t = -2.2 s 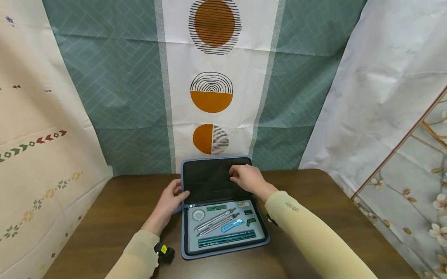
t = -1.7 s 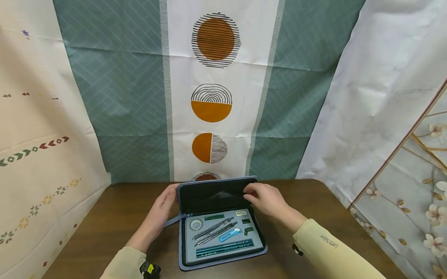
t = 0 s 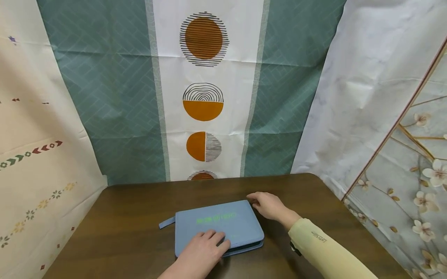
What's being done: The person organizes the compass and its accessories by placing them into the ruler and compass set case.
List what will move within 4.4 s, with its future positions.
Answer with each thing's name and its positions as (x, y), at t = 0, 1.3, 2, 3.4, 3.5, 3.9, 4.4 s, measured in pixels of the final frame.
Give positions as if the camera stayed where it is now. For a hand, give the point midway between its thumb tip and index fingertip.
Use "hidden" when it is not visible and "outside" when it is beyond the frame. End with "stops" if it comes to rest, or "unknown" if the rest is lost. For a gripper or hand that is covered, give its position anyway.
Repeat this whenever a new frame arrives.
left hand: (223, 255) (222, 244) stops
right hand: (249, 203) (248, 201) (251, 203) (260, 220) (261, 222) (264, 230) (267, 240)

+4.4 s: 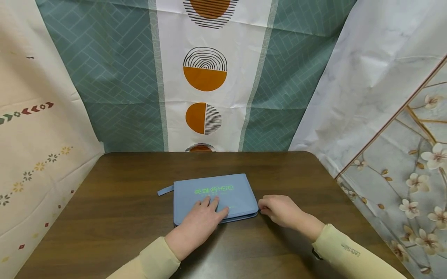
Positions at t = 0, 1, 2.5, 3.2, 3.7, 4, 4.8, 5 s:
left hand: (218, 216) (200, 227) (223, 233) (224, 236) stops
right hand: (262, 213) (256, 215) (239, 172) (226, 171) (228, 175) (229, 178) (234, 193) (235, 197)

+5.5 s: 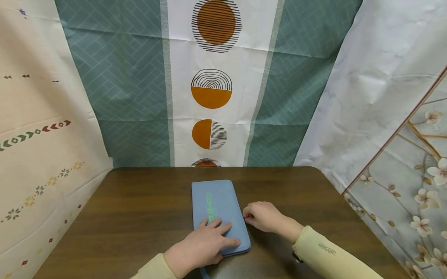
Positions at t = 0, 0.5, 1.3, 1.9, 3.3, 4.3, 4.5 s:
blue zippered compass set case: (219, 215) (218, 216) (219, 216) (220, 217) (214, 217) (206, 213) (206, 214)
left hand: (229, 253) (228, 253) (230, 253) (213, 238) (225, 241) (232, 232) (232, 231)
right hand: (244, 222) (247, 230) (254, 249) (257, 252) (260, 217) (242, 196) (242, 197)

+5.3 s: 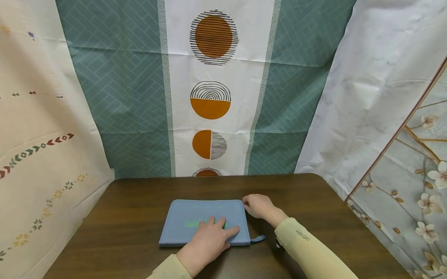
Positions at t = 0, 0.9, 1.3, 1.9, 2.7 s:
right hand: (242, 208) (247, 220) (248, 226) (249, 235) (252, 246)

